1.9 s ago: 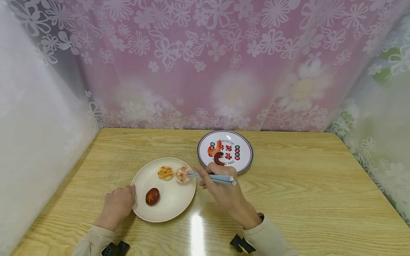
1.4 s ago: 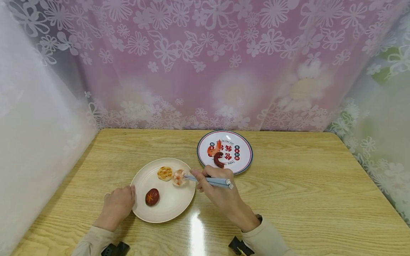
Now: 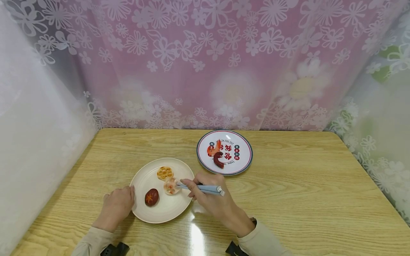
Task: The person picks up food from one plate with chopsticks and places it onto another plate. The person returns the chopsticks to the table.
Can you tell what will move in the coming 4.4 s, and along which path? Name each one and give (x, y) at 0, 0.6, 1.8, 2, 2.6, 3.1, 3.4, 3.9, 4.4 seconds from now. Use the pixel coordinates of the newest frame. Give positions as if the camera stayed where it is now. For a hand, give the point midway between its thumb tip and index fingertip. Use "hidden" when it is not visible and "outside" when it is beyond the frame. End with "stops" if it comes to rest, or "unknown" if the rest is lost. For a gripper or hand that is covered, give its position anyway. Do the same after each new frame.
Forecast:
light blue chopsticks: (200, 188) (197, 191) (204, 183) (215, 172) (235, 159) (242, 158) (242, 158) (239, 159) (238, 159)
right hand: (192, 187) (188, 191) (193, 182) (206, 171) (226, 156) (233, 155) stops

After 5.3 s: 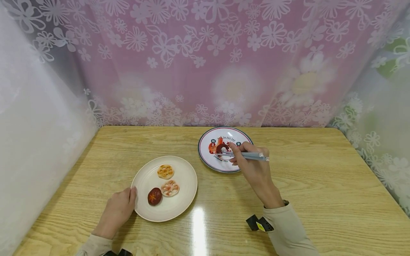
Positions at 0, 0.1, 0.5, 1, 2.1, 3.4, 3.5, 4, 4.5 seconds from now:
light blue chopsticks: (242, 155) (242, 155) (241, 156) (240, 157) (235, 159) (203, 185) (200, 187) (188, 198) (182, 200)
dark red octopus tentacle: (220, 148) (219, 148) (218, 147) (217, 148) (210, 149) (177, 167) (175, 168) (163, 177) (153, 178)
right hand: (236, 152) (235, 152) (234, 153) (234, 154) (227, 157) (194, 182) (192, 185) (181, 197) (175, 201)

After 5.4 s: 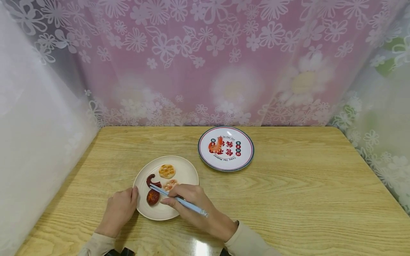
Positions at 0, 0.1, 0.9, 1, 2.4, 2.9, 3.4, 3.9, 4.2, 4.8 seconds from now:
light blue chopsticks: (177, 200) (180, 198) (208, 176) (209, 175) (239, 152) (238, 152) (242, 151) (243, 150) (240, 152) (246, 150)
right hand: (170, 202) (172, 200) (198, 177) (200, 175) (233, 151) (231, 152) (236, 146) (237, 146) (233, 148) (240, 144)

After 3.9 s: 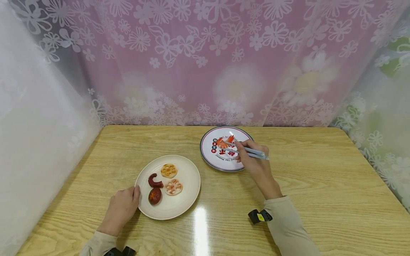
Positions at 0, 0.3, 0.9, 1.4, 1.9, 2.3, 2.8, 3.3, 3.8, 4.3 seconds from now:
right hand: (239, 146) (236, 148) (243, 143) (248, 143) (249, 144) (248, 144) (249, 143) (250, 143) (248, 144) (247, 145)

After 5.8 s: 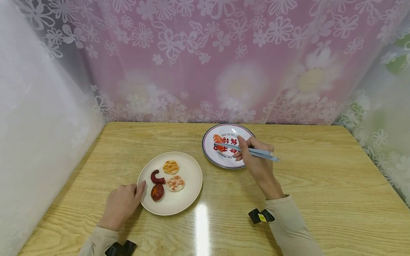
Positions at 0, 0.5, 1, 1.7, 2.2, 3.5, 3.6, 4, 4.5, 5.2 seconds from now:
light blue chopsticks: (247, 150) (244, 152) (240, 154) (231, 160) (223, 167) (211, 176) (211, 176) (210, 178) (208, 180) (235, 159)
orange shrimp: (219, 141) (216, 144) (213, 145) (204, 150) (197, 156) (186, 172) (186, 172) (186, 172) (188, 169) (189, 169)
right hand: (242, 146) (239, 148) (235, 150) (226, 158) (216, 164) (204, 175) (204, 175) (204, 177) (203, 179) (228, 156)

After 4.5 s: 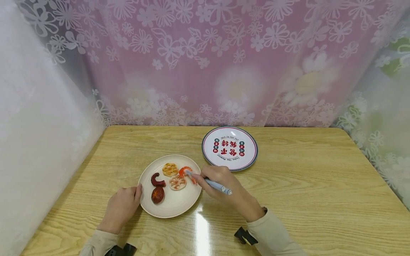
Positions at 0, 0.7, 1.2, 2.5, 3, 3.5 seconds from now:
light blue chopsticks: (208, 182) (234, 161) (272, 155) (273, 171) stops
right hand: (203, 181) (227, 158) (267, 151) (270, 164) (276, 173) (276, 173)

